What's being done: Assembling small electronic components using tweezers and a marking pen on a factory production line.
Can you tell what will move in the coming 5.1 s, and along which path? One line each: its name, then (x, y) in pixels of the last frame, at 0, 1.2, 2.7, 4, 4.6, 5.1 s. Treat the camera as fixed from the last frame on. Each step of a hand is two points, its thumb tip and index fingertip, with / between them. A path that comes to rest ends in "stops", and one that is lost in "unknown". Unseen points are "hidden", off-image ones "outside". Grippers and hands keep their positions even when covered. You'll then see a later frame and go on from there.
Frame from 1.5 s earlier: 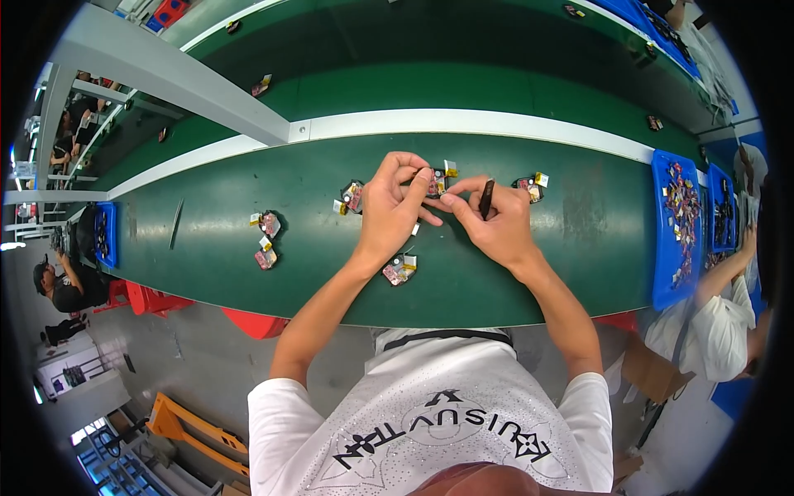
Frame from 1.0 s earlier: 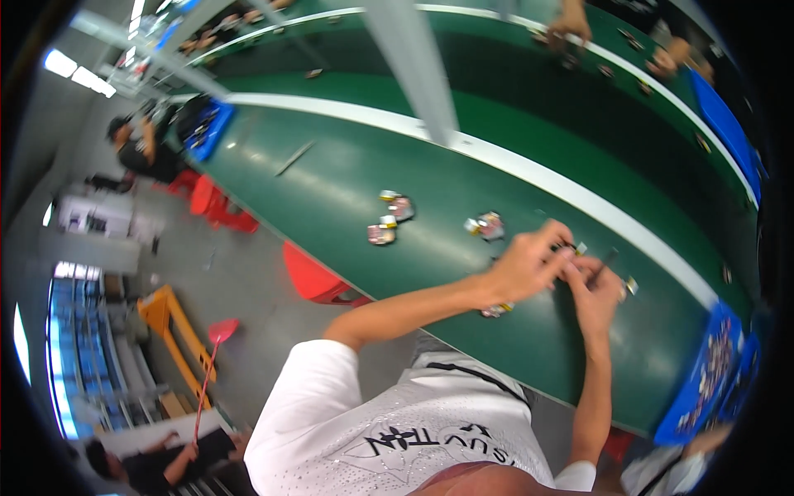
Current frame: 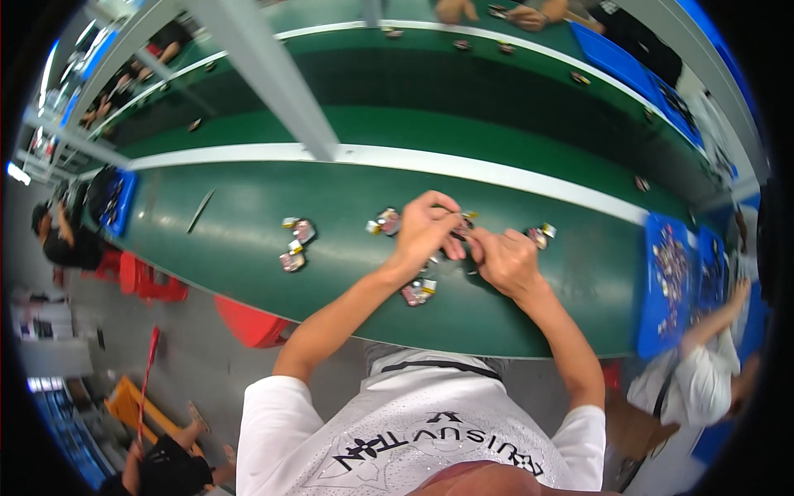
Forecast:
black tweezers: (475, 252) (508, 215) (513, 228) stops
left hand: (459, 218)/(456, 209) (453, 208)/(452, 197) (462, 214)/(473, 210) (464, 215)/(475, 205) stops
right hand: (479, 239)/(477, 232) (501, 217)/(489, 211) (492, 229)/(496, 223) stops

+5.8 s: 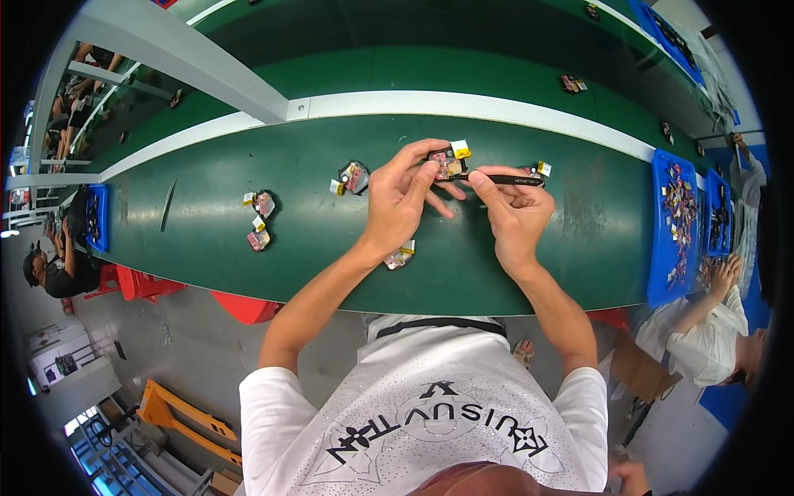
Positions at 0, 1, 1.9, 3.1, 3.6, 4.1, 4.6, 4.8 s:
black tweezers: (499, 179) (492, 174) (478, 191) (476, 202) (478, 202) (483, 205) (497, 179) (493, 187)
small circuit module with battery: (448, 162) (452, 176) (445, 176) (440, 178) (440, 181) (450, 179) (411, 77) (382, 49)
left hand: (435, 161)/(447, 142) (434, 162)/(449, 159) (430, 158)/(443, 160) (432, 169)/(435, 162) (430, 172)/(433, 165) (439, 170)/(435, 173) (399, 75)/(396, 81) (371, 39)/(352, 49)
right hand: (476, 178)/(477, 171) (469, 175)/(468, 170) (454, 192)/(460, 183) (452, 199)/(456, 196) (450, 199)/(455, 196) (458, 199)/(461, 198) (477, 175)/(488, 174) (472, 183)/(482, 179)

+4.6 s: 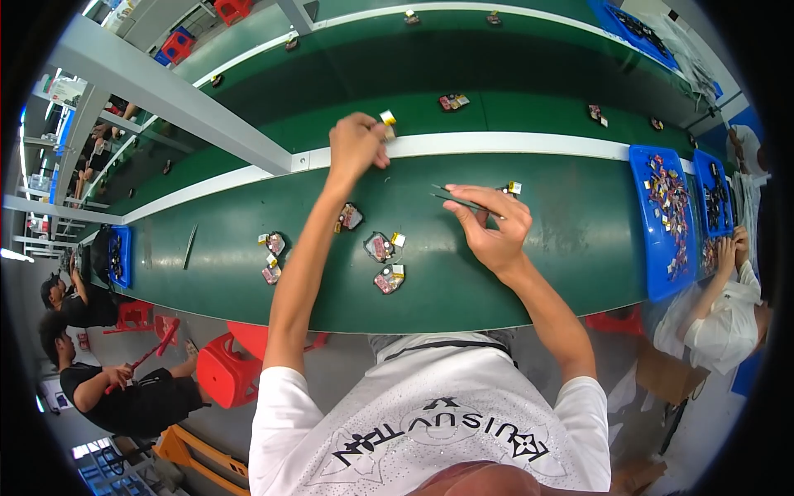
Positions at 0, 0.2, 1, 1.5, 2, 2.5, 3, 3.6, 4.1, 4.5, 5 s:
black tweezers: (466, 202) (465, 210) (474, 192) (477, 188) (474, 191) (476, 191) (476, 201) stops
small circuit module with battery: (383, 126) (363, 104) (336, 112) stops
small circuit module with battery: (454, 102) (454, 102) (443, 121) (432, 194) stops
left hand: (381, 125)/(380, 131) (356, 96)/(341, 106) (423, 118)/(414, 120) (424, 188)/(427, 181) (428, 191)/(431, 183) (429, 191)/(433, 185) (428, 187)/(436, 187) (425, 188)/(427, 182) stops

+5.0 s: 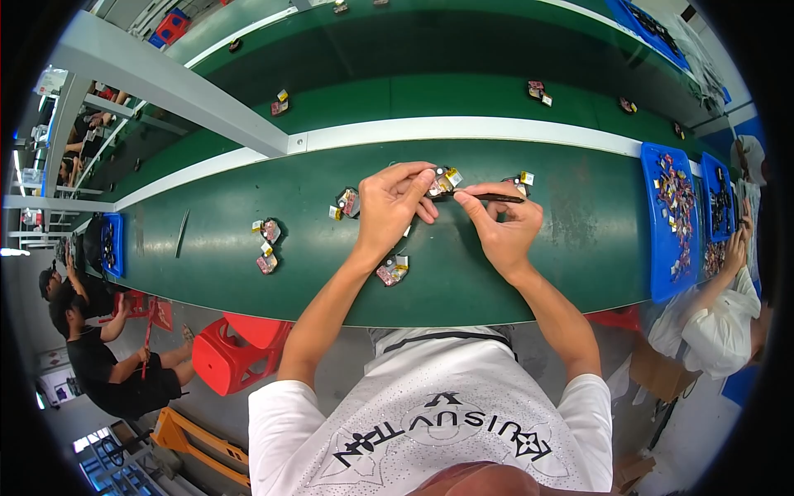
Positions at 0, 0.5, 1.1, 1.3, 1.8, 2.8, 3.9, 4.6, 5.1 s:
black tweezers: (484, 196) (480, 198) (470, 201) (473, 205) (471, 220) (537, 184) (486, 177) stops
small circuit module with battery: (443, 182) (441, 187) (438, 187) (439, 188) (441, 190) (270, 112) stops
small circuit module with battery: (538, 92) (538, 92) (538, 92) (538, 92) (538, 92) (538, 92) (437, 178) (443, 175) (448, 177)
left hand: (429, 173)/(435, 171) (429, 176)/(435, 175) (424, 173)/(430, 175) (426, 176)/(432, 177) (435, 191)/(433, 180) (469, 69)/(468, 59) (424, 163)/(428, 156) (433, 169)/(437, 160) (438, 173)/(440, 162)
right hand: (464, 194)/(468, 193) (460, 196)/(466, 194) (451, 203)/(457, 196) (452, 204)/(459, 196) (451, 213)/(451, 215) (518, 183)/(525, 178) (464, 181)/(472, 176) (468, 181)/(474, 177) (472, 182)/(475, 175)

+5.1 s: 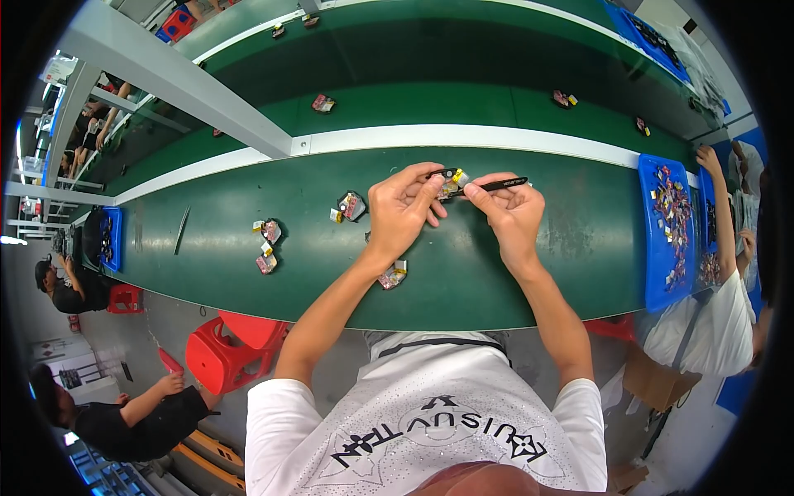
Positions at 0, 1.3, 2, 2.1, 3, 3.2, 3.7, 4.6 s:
black tweezers: (489, 187) (488, 200) (480, 200) (480, 201) (482, 213) (481, 220) (497, 197) (487, 201)
small circuit module with battery: (450, 184) (455, 189) (446, 189) (446, 189) (438, 195) (431, 202) (445, 166) (379, 93)
left hand: (438, 179)/(441, 169) (440, 182)/(446, 175) (434, 176)/(440, 174) (434, 176)/(441, 173) (440, 180)/(445, 177) (446, 181)/(449, 177) (440, 143)/(442, 147) (339, 207)/(338, 228)
right hand: (472, 189)/(475, 183) (465, 199)/(470, 197) (461, 203)/(469, 195) (460, 203)/(469, 195) (460, 209)/(465, 206) (462, 211)/(463, 213) (480, 189)/(487, 188) (469, 201)/(478, 194)

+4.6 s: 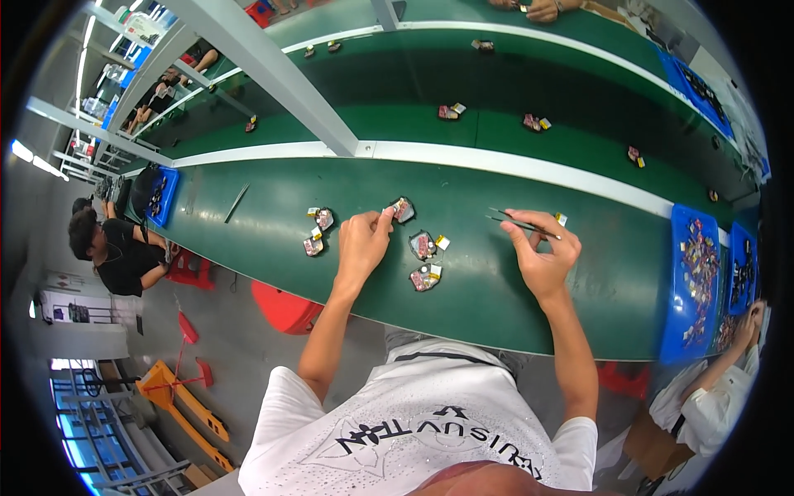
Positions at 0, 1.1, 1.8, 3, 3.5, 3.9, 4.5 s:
black tweezers: (524, 224) (527, 223) (531, 219) (528, 210) (544, 208) stops
small circuit module with battery: (399, 210) (450, 190) (501, 197) (483, 181) (495, 190) (499, 196) (505, 205)
left hand: (391, 211)/(386, 231) (443, 183)/(438, 184) (496, 198)/(492, 190) (474, 178)/(474, 173) (483, 187)/(482, 178) (489, 193)/(488, 184) (494, 201)/(494, 190)
right hand: (507, 222)/(516, 217) (528, 206)/(514, 218) (505, 214)/(510, 211) (552, 189)/(513, 199) (531, 211)/(529, 202) (526, 212)/(530, 205) (525, 215)/(529, 210)

